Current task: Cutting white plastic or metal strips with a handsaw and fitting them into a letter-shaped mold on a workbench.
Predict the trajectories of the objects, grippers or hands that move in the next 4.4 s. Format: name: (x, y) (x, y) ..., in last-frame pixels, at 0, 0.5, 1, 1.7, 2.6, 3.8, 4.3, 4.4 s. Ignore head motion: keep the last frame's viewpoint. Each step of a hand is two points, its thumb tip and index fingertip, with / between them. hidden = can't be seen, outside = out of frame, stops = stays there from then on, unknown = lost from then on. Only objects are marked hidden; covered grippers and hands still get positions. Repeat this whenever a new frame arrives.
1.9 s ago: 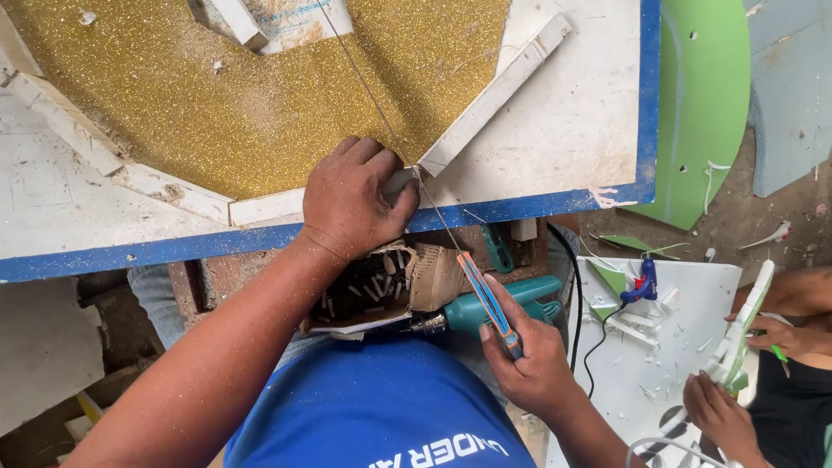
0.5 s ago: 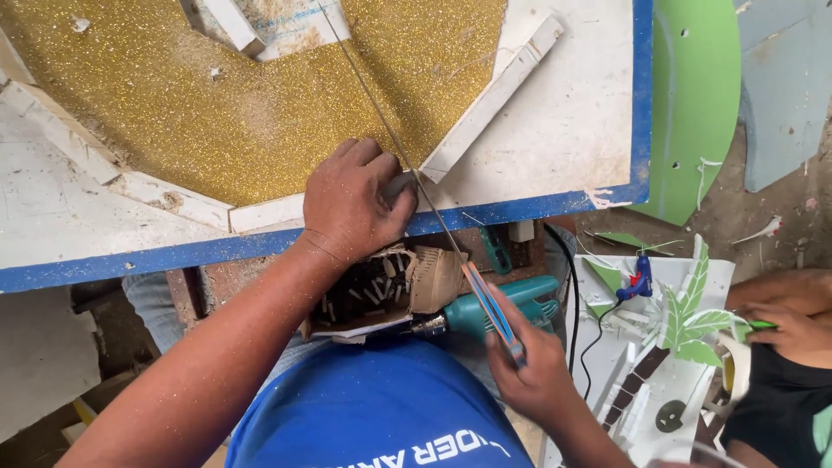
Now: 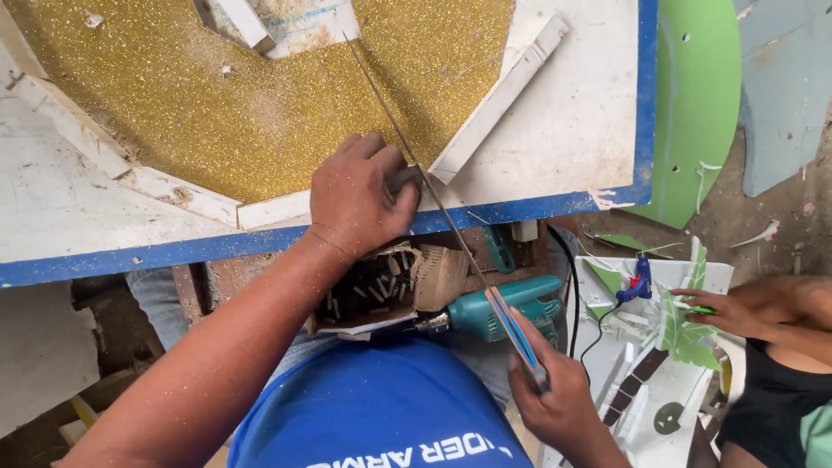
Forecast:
handsaw with blue handle: (455, 234) (422, 164) (601, 15) (574, 44) (584, 41) (578, 87) (393, 102) (394, 106)
long white strip: (331, 199) (330, 201) (333, 185) (192, 54) (335, 108) (298, 138) (297, 125) (293, 124)
scuffed white strip: (499, 100) (499, 100) (499, 100) (473, 77) (371, 102) stops
left hand: (410, 186)/(390, 181) (410, 184)/(394, 181) (398, 184)/(395, 154) (240, 12)/outside (391, 109)/(398, 83) (375, 88)/(352, 90) (366, 99)/(359, 99) (364, 98)/(359, 97)
right hand: (510, 361)/(510, 310) (473, 270)/(470, 233) (594, 126)/(616, 85) (432, 152)/(477, 72) (543, 148)/(604, 102) (526, 234)/(570, 172) (452, 227)/(460, 180) (453, 229)/(458, 182)

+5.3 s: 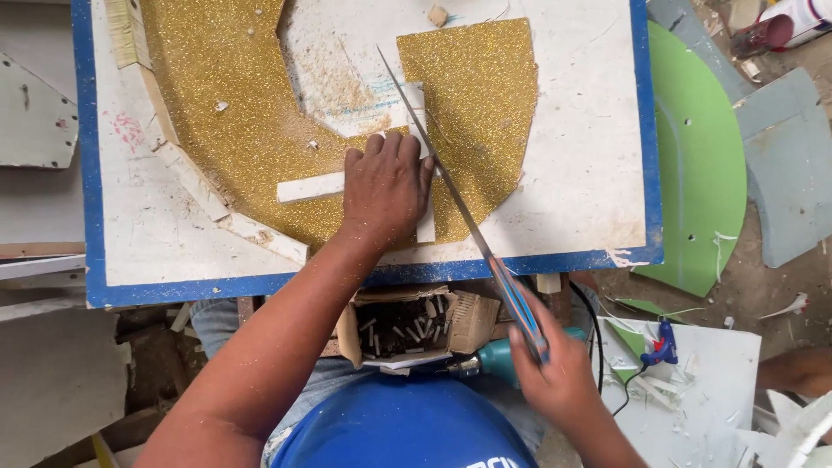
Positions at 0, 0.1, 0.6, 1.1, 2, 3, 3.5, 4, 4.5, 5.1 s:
handsaw with blue handle: (471, 224) (442, 169) (488, 259) (460, 202) (481, 240) (437, 139) (420, 143) (490, 268) (448, 189) (427, 158)
right hand: (513, 332)/(512, 283) (484, 279)/(489, 241) (531, 369)/(534, 323) (502, 315)/(508, 271) (524, 346)/(527, 306) (476, 251)/(478, 214) (467, 246)/(469, 206) (537, 377)/(544, 333) (492, 294)/(498, 256) (479, 265)/(478, 222)

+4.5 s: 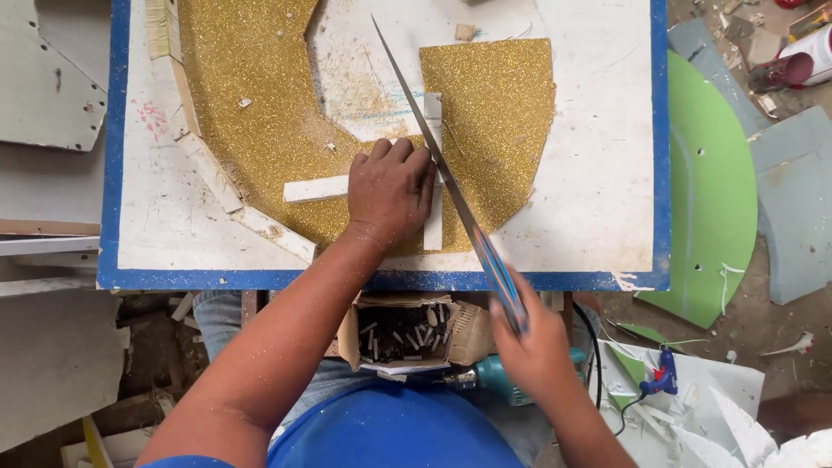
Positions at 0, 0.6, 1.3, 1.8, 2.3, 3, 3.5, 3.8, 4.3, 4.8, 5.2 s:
handsaw with blue handle: (458, 198) (439, 165) (440, 165) (464, 212) (507, 302) (497, 281) (494, 278) (453, 190) (504, 290) (476, 247) (438, 164)
right hand: (494, 305)/(502, 268) (483, 276)/(485, 233) (480, 277)/(487, 235) (502, 317)/(507, 278) (549, 422)/(564, 380) (539, 395)/(543, 350) (536, 399)/(539, 347) (489, 295)/(495, 259) (549, 406)/(552, 363) (513, 359)/(514, 311) (481, 265)/(482, 227)

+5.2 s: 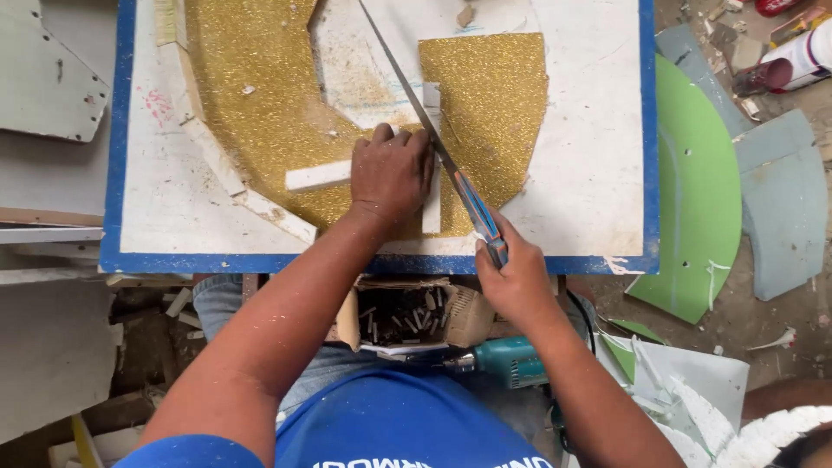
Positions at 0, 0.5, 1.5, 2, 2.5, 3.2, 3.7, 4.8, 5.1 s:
handsaw with blue handle: (438, 146) (473, 218) (448, 164) (435, 139) (491, 246) (478, 223) (495, 260) (433, 139) (503, 280)
right hand: (479, 243)/(480, 208) (513, 319)/(514, 280) (487, 264)/(489, 226) (475, 249)/(485, 216) (534, 360)/(536, 320) (518, 326)/(519, 296) (542, 376)/(543, 332) (470, 243)/(471, 215) (530, 372)/(531, 330)

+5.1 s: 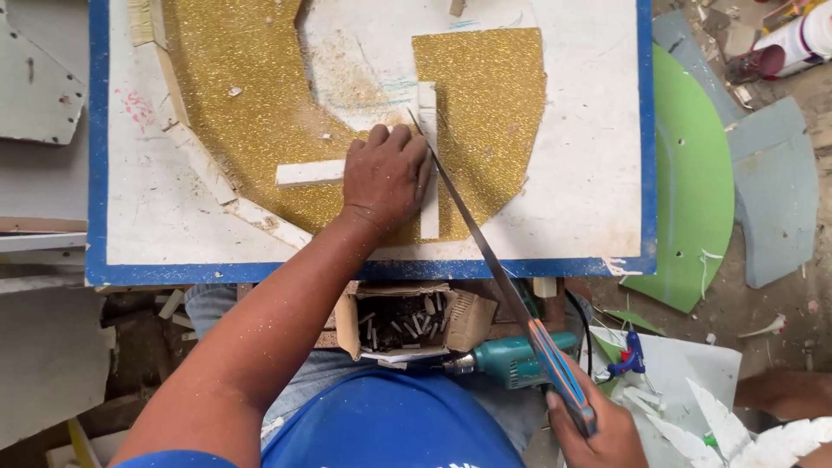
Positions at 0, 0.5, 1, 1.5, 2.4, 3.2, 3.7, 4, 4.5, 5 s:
handsaw with blue handle: (504, 283) (462, 204) (433, 147) (496, 269) (428, 139) (434, 152) (450, 183) (459, 206) (431, 149) (477, 243)
right hand: (533, 377)/(533, 334) (504, 305)/(504, 269) (481, 248)/(480, 218) (545, 371)/(546, 332) (480, 232)/(488, 205) (471, 254)/(476, 221) (494, 284)/(494, 252) (505, 312)/(505, 272) (473, 246)/(473, 214) (527, 356)/(525, 317)

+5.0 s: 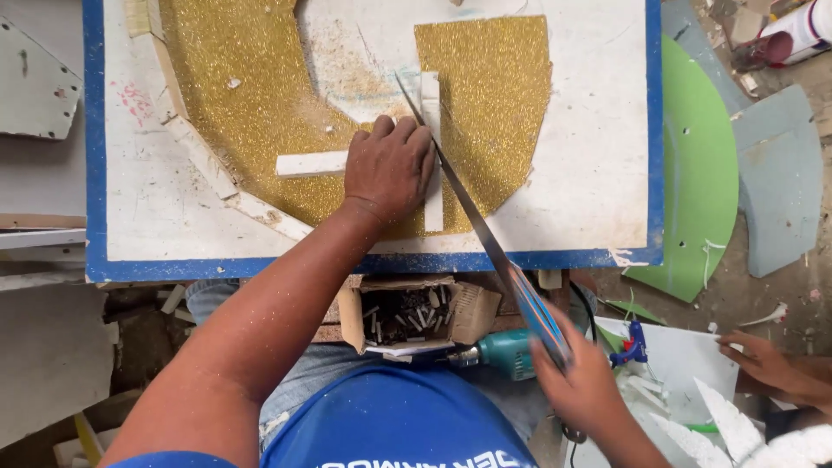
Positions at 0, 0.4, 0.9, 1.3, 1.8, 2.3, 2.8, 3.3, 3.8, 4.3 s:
handsaw with blue handle: (484, 234) (460, 191) (438, 140) (507, 273) (446, 166) (617, 139) (565, 141) stops
long white strip: (355, 160) (354, 161) (356, 161) (353, 160) (356, 161) (357, 165) (329, 100) (364, 216) (419, 229) (394, 229)
scuffed white strip: (433, 152) (433, 152) (433, 152) (433, 152) (433, 152) (433, 152) (429, 143) (410, 81) stops
short white strip: hidden hidden hidden hidden hidden (399, 166) (395, 165) (390, 79) stops
left hand: (436, 149)/(419, 156) (433, 149)/(417, 155) (437, 151)/(420, 154) (436, 146)/(417, 152) (434, 149)/(417, 151) (417, 163)/(391, 124) (324, 141)/(303, 98) (335, 223)/(336, 221) (314, 269)/(314, 193) (329, 258)/(322, 226)
right hand: (534, 348)/(531, 309) (506, 297)/(506, 258) (478, 242)/(477, 209) (558, 393)/(560, 350) (486, 274)/(491, 241) (596, 235)/(624, 204) (383, 215)/(425, 146) (409, 184)/(397, 157) (473, 233)/(473, 213) (444, 232)/(445, 210)

